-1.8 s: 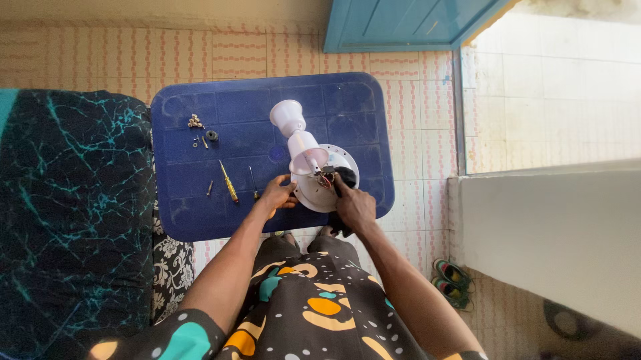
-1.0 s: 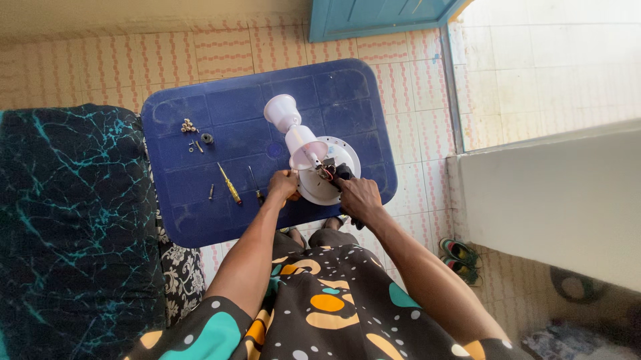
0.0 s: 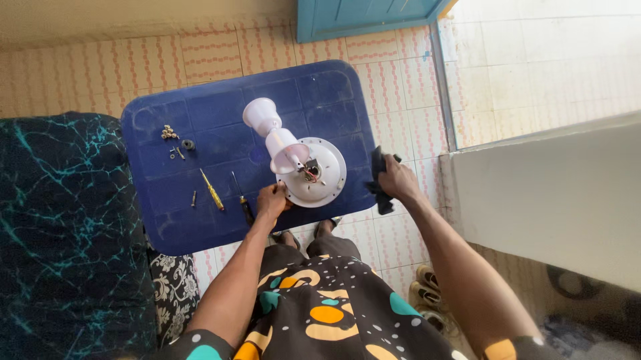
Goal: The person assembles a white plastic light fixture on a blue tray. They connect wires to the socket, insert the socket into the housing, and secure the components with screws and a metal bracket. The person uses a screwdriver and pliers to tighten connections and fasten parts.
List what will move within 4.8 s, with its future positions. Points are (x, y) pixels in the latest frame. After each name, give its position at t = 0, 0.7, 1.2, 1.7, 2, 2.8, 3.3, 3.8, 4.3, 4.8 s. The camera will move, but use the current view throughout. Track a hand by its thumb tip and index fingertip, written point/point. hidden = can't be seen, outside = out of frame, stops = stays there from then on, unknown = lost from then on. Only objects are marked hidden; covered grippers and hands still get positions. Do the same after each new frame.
black cloth: (380, 180) (327, 204) (329, 171) (319, 178) (319, 177) (329, 172) (326, 180) (320, 173) (321, 177) (315, 182)
left hand: (283, 184)/(288, 190) (280, 189)/(267, 185) (280, 186)/(284, 187) (277, 182)/(283, 187) (278, 180)/(284, 186) (281, 180)/(289, 186) (280, 189)/(290, 191) (270, 184)/(262, 184) (275, 178)/(278, 179) (274, 181)/(279, 182)
right hand: (386, 173)/(386, 159) (325, 180)/(324, 173) (341, 184)/(319, 174) (326, 185)/(317, 178) (327, 190)/(319, 182) (330, 185)/(326, 163) (324, 195)/(319, 171) (320, 182)/(312, 168) (328, 184)/(313, 170) (321, 188)/(316, 186)

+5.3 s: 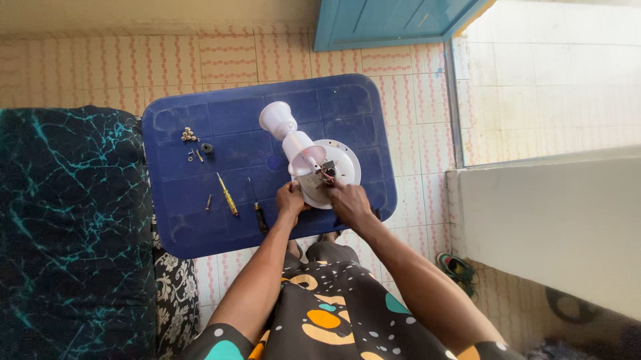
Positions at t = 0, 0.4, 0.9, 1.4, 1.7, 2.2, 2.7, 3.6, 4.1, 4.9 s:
black cloth: (374, 214) (326, 189) (349, 183) (342, 208) (339, 177) (323, 228) (319, 247) (313, 247) (304, 179) (355, 200)
left hand: (298, 181)/(304, 183) (297, 180)/(301, 182) (295, 183)/(297, 184) (293, 182)/(296, 183) (292, 182)/(296, 184) (294, 182)/(296, 183) (292, 183)/(297, 182) (280, 186)/(290, 201) (283, 182)/(294, 181) (312, 180)/(322, 194)
right hand: (336, 201)/(325, 195) (324, 201)/(324, 181) (351, 186)/(343, 179) (342, 185)/(332, 170) (342, 187)/(338, 176) (324, 204)/(314, 192) (319, 219)/(308, 199) (311, 220)/(300, 209) (305, 189)/(298, 172) (359, 199)/(355, 182)

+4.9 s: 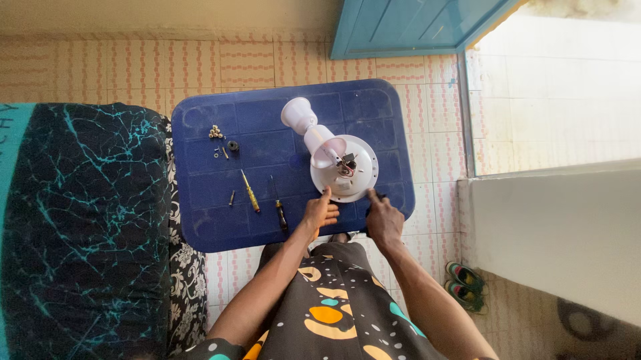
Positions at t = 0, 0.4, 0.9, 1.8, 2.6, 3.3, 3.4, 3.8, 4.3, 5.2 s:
white plastic fixture with round base and cups: (334, 154) (329, 155) (331, 156) (338, 156) (327, 161) (313, 161) (313, 160) (311, 157) (335, 155) (359, 173)
black cloth: (373, 208) (342, 183) (357, 203) (359, 208) (387, 174) (379, 182) (379, 182) (379, 182) (381, 173) (402, 204)
left hand: (328, 186)/(337, 200) (306, 177)/(302, 183) (312, 176)/(314, 178) (324, 189)/(323, 191) (291, 165)/(295, 178) (283, 135)/(296, 141) (288, 133)/(298, 137) (298, 126)/(301, 130) (352, 149)/(346, 143) (375, 183)/(365, 162)
right hand: (375, 207)/(371, 190) (341, 195)/(333, 178) (356, 221)/(343, 194) (360, 221)/(349, 201) (379, 180)/(379, 163) (315, 171)/(322, 164) (315, 170)/(322, 164) (322, 173)/(325, 168) (378, 190)/(388, 172) (399, 168)/(386, 163)

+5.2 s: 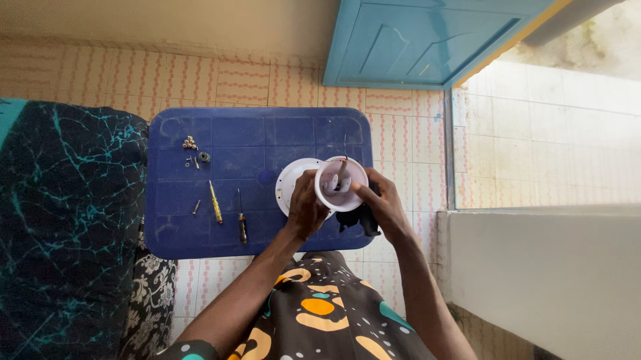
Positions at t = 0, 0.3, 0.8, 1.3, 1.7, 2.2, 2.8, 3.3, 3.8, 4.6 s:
white plastic fixture with round base and cups: (327, 186) (320, 194) (328, 195) (332, 192) (329, 190) (326, 189) (322, 191) (320, 190) (316, 188) (293, 185)
black cloth: (358, 217) (355, 228) (352, 220) (351, 217) (338, 229) (339, 226) (359, 226) (339, 209) (339, 202) (308, 188)
left hand: (341, 197)/(331, 175) (337, 208)/(328, 180) (323, 188)/(321, 172) (347, 180)/(343, 171) (350, 183)/(345, 176) (330, 186)/(319, 161) (314, 186)/(340, 190) (321, 184)/(341, 189) (325, 184)/(342, 191) (282, 175)/(313, 195)
right hand: (360, 182)/(351, 178) (354, 189)/(351, 189) (359, 184)/(359, 189) (356, 179)/(365, 185) (340, 189)/(353, 183) (338, 188)/(350, 186) (370, 214)/(367, 195) (339, 250)/(334, 212) (336, 233)/(333, 223) (310, 223)/(307, 215)

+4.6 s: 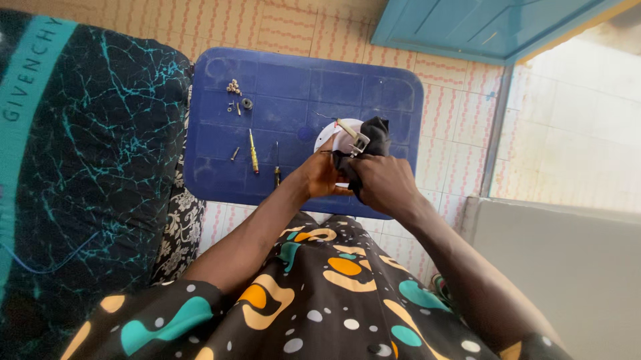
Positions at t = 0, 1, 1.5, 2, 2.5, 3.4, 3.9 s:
white plastic fixture with round base and cups: (340, 145) (349, 148) (348, 146) (353, 142) (349, 140) (353, 145) (359, 146)
black cloth: (369, 145) (379, 158) (372, 150) (378, 150) (359, 159) (392, 127) (411, 116)
left hand: (333, 132)/(361, 158) (352, 150)/(372, 157) (348, 128)/(371, 145) (349, 133)/(375, 154) (346, 124)/(371, 140) (344, 117)/(364, 152) (348, 152)/(347, 129)
right hand: (360, 183)/(358, 175) (358, 173)/(363, 167) (356, 179)/(353, 176) (349, 170)/(353, 157) (362, 172)/(358, 166) (421, 112)/(403, 127) (392, 142)/(385, 128)

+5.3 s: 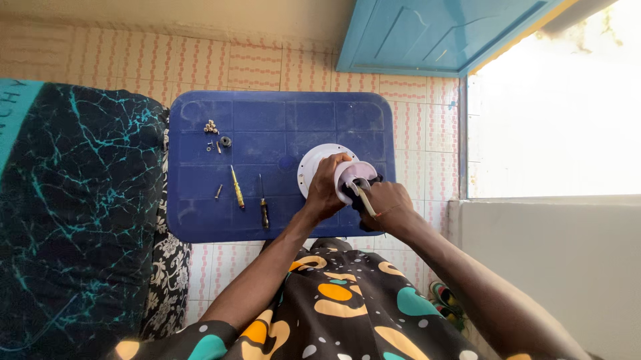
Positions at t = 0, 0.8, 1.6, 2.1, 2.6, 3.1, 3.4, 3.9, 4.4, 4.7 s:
black cloth: (363, 196) (367, 219) (353, 135) (361, 149) (351, 157) (354, 153) (353, 154) (352, 156) (408, 181) (406, 150)
left hand: (363, 188)/(349, 159) (359, 189)/(345, 159) (355, 185)/(351, 159) (355, 180)/(353, 156) (349, 185)/(349, 149) (352, 184)/(351, 149) (349, 184)/(351, 149) (348, 184)/(350, 153) (363, 181)/(355, 152) (357, 187)/(352, 154)
right hand: (363, 209)/(371, 206) (370, 211)/(368, 202) (352, 157)/(352, 144) (361, 150)/(365, 131) (358, 152)/(349, 142) (357, 150)/(352, 145) (355, 151)/(352, 143) (353, 155)/(346, 146) (399, 163)/(382, 159) (407, 134)/(402, 122)

